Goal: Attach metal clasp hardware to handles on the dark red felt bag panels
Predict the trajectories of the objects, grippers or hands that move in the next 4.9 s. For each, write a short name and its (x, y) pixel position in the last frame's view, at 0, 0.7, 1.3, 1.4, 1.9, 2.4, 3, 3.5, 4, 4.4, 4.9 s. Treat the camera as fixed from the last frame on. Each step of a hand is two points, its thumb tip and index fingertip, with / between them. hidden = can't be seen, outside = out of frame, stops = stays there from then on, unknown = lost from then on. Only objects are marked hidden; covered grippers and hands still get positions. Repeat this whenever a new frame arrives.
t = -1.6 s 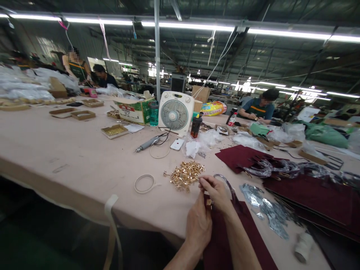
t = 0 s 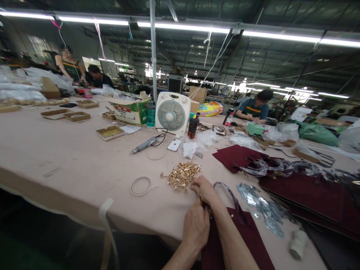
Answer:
dark red bag panel with handle and clasp strap: (235, 241) (228, 243) (227, 249) (228, 249) (227, 248) (226, 249) (226, 248) (225, 248) (216, 256) (209, 258) (214, 250)
small gold metal fastener: hidden hidden hidden hidden hidden hidden hidden (238, 218) (238, 225) (241, 224) (234, 225)
left hand: (205, 206)/(206, 202) (204, 202)/(209, 197) (216, 211)/(220, 204) (217, 212)/(220, 204) (216, 214)/(221, 208) (221, 220)/(222, 213) (219, 219)/(218, 209) (200, 197)/(200, 197) (202, 189)/(210, 178) (228, 224)/(229, 221) (250, 210)/(241, 213)
right hand: (192, 187)/(191, 188) (224, 197)/(225, 192) (220, 216)/(217, 207) (221, 216)/(217, 208) (221, 215)/(214, 211) (219, 214)/(214, 207) (220, 215)/(214, 207) (239, 219)/(233, 209) (243, 226)/(238, 219) (244, 226)/(244, 217) (236, 227)/(234, 224)

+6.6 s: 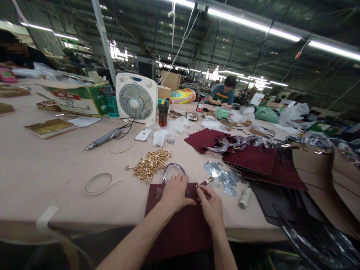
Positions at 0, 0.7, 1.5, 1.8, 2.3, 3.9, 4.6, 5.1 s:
dark red bag panel with handle and clasp strap: (180, 227) (178, 226) (176, 226) (176, 225) (176, 225) (200, 217) (183, 227) (192, 217)
small gold metal fastener: (197, 187) (195, 192) (192, 192) (193, 191) (191, 191) (204, 177) hidden hidden
left hand: (196, 204)/(188, 181) (195, 207)/(188, 185) (193, 206)/(187, 185) (191, 205)/(187, 186) (190, 189)/(186, 186) (209, 155)/(195, 168) (163, 166)/(170, 184) (151, 171)/(167, 175)
right hand: (198, 188)/(197, 187) (195, 193)/(196, 193) (193, 193)/(191, 191) (193, 191)/(192, 191) (193, 194)/(191, 192) unknown

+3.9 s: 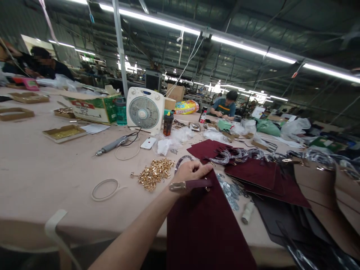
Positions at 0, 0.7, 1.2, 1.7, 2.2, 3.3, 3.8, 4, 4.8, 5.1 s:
dark red bag panel with handle and clasp strap: (204, 225) (186, 237) (195, 227) (193, 230) (191, 230) (188, 229) stops
left hand: (212, 166)/(200, 178) (168, 175)/(174, 193) (157, 179)/(172, 184) (173, 207)/(183, 198) (193, 209)/(190, 194) (188, 203)/(188, 202) (188, 207)/(187, 200) (188, 206)/(187, 199) (188, 207)/(187, 208) (188, 207)/(187, 206)

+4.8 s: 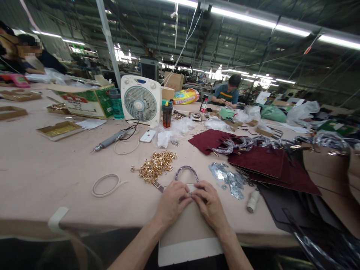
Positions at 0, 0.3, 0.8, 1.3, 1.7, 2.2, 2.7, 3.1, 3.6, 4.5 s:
dark red bag panel with handle and clasp strap: (191, 224) (191, 222) (191, 222) (193, 221) (196, 216) (197, 216) (194, 222) (194, 221) (193, 221) (192, 217)
left hand: (191, 199)/(189, 201) (190, 199)/(190, 199) (190, 198)/(189, 199) (190, 199)/(189, 183) (192, 197)/(189, 183) (192, 197)/(189, 183) (192, 198)/(190, 183) (198, 201)/(209, 191) (213, 200)/(209, 191) (208, 202)/(209, 187)
right hand: (195, 195)/(191, 195) (196, 192)/(193, 191) (193, 190)/(192, 191) (204, 186)/(200, 190) (219, 199)/(209, 203) (232, 181)/(228, 179) (221, 183)/(219, 185) (221, 185)/(219, 186) (221, 185)/(219, 187) (217, 184)/(207, 188)

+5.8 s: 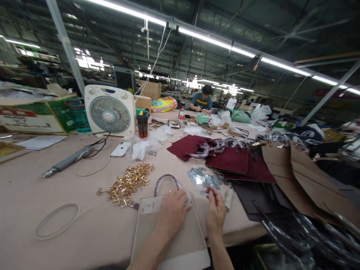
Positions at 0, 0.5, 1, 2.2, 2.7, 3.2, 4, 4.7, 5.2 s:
small silver backing plate: hidden (201, 186) (196, 192) (186, 199) stops
left hand: (189, 205)/(189, 204) (188, 203)/(189, 204) (191, 212)/(188, 197) (191, 207)/(187, 196) (190, 207)/(188, 197) (189, 206)/(188, 195) (169, 214)/(167, 199) stops
right hand: (212, 192)/(208, 187) (202, 190)/(200, 187) (198, 193)/(197, 194) (188, 198)/(187, 198) (186, 198)/(187, 195) unknown

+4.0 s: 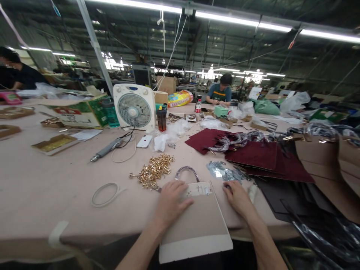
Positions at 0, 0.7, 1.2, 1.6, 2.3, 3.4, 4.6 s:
small silver backing plate: (226, 185) (225, 183) (225, 184) (187, 190) (185, 192) (189, 189) (184, 192)
left hand: (190, 201)/(188, 187) (190, 201)/(188, 187) (192, 202)/(188, 187) (192, 202)/(189, 187) (192, 201)/(189, 187) (187, 193)/(188, 193) (192, 199)/(187, 187)
right hand: (225, 188)/(223, 185) (225, 189)/(225, 187) (223, 188)/(225, 187) (191, 189)/(188, 191) (188, 189)/(184, 191) (192, 183)/(190, 186) (187, 188)/(185, 191)

